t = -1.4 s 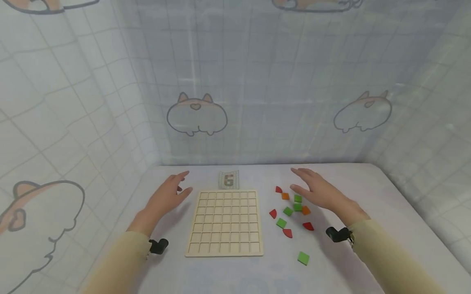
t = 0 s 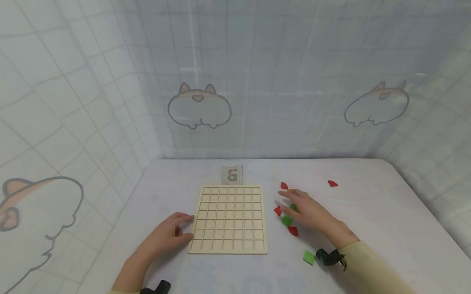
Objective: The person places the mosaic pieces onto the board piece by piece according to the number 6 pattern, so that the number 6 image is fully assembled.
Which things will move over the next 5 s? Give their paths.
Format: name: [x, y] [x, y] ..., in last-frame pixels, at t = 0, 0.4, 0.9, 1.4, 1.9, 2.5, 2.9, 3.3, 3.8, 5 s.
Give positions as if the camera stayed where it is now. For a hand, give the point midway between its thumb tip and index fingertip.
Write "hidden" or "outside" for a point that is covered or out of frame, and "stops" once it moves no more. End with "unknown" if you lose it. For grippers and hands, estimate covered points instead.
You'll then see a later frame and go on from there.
red quarter-circle mosaic piece: [277, 211] [277, 211] [278, 210] [276, 211] [276, 210] [275, 202] [267, 200] [259, 199] [251, 194] [238, 197]
right hand: [274, 203] [271, 213] [271, 217] [270, 216] [270, 216] [268, 207] [260, 205] [252, 204] [243, 199] [230, 202]

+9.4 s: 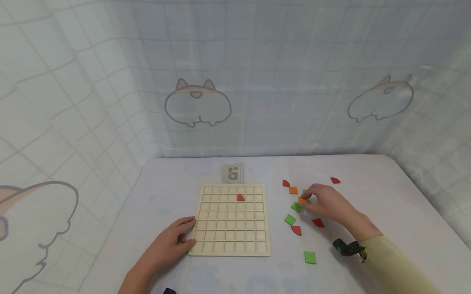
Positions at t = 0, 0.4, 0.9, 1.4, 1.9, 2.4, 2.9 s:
orange square mosaic piece: [302, 200] [281, 200] [259, 197] [240, 197] [233, 198] [231, 199] hidden
right hand: [297, 206] [276, 204] [253, 202] [234, 200] [227, 201] [224, 204] unknown

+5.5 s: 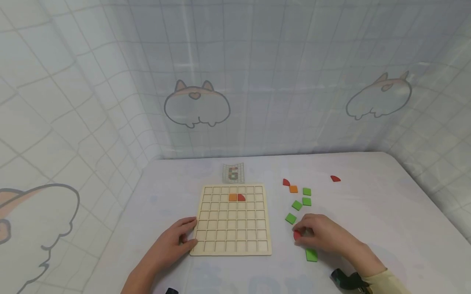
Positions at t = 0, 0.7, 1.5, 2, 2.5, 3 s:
red quarter-circle mosaic piece: [297, 236] [296, 241] [280, 222] [263, 209] [247, 202] hidden
right hand: [289, 240] [290, 245] [275, 226] [258, 213] [242, 206] unknown

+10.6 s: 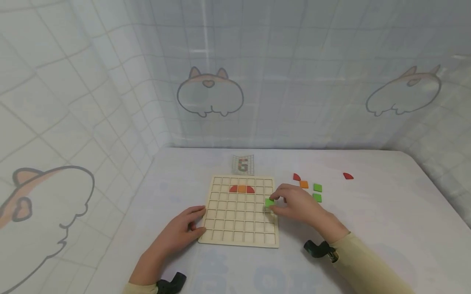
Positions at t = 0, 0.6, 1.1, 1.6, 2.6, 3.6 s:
green square mosaic piece: [269, 203] [245, 200] [235, 197] stops
right hand: [264, 208] [240, 204] [230, 201] [228, 200] [231, 203] unknown

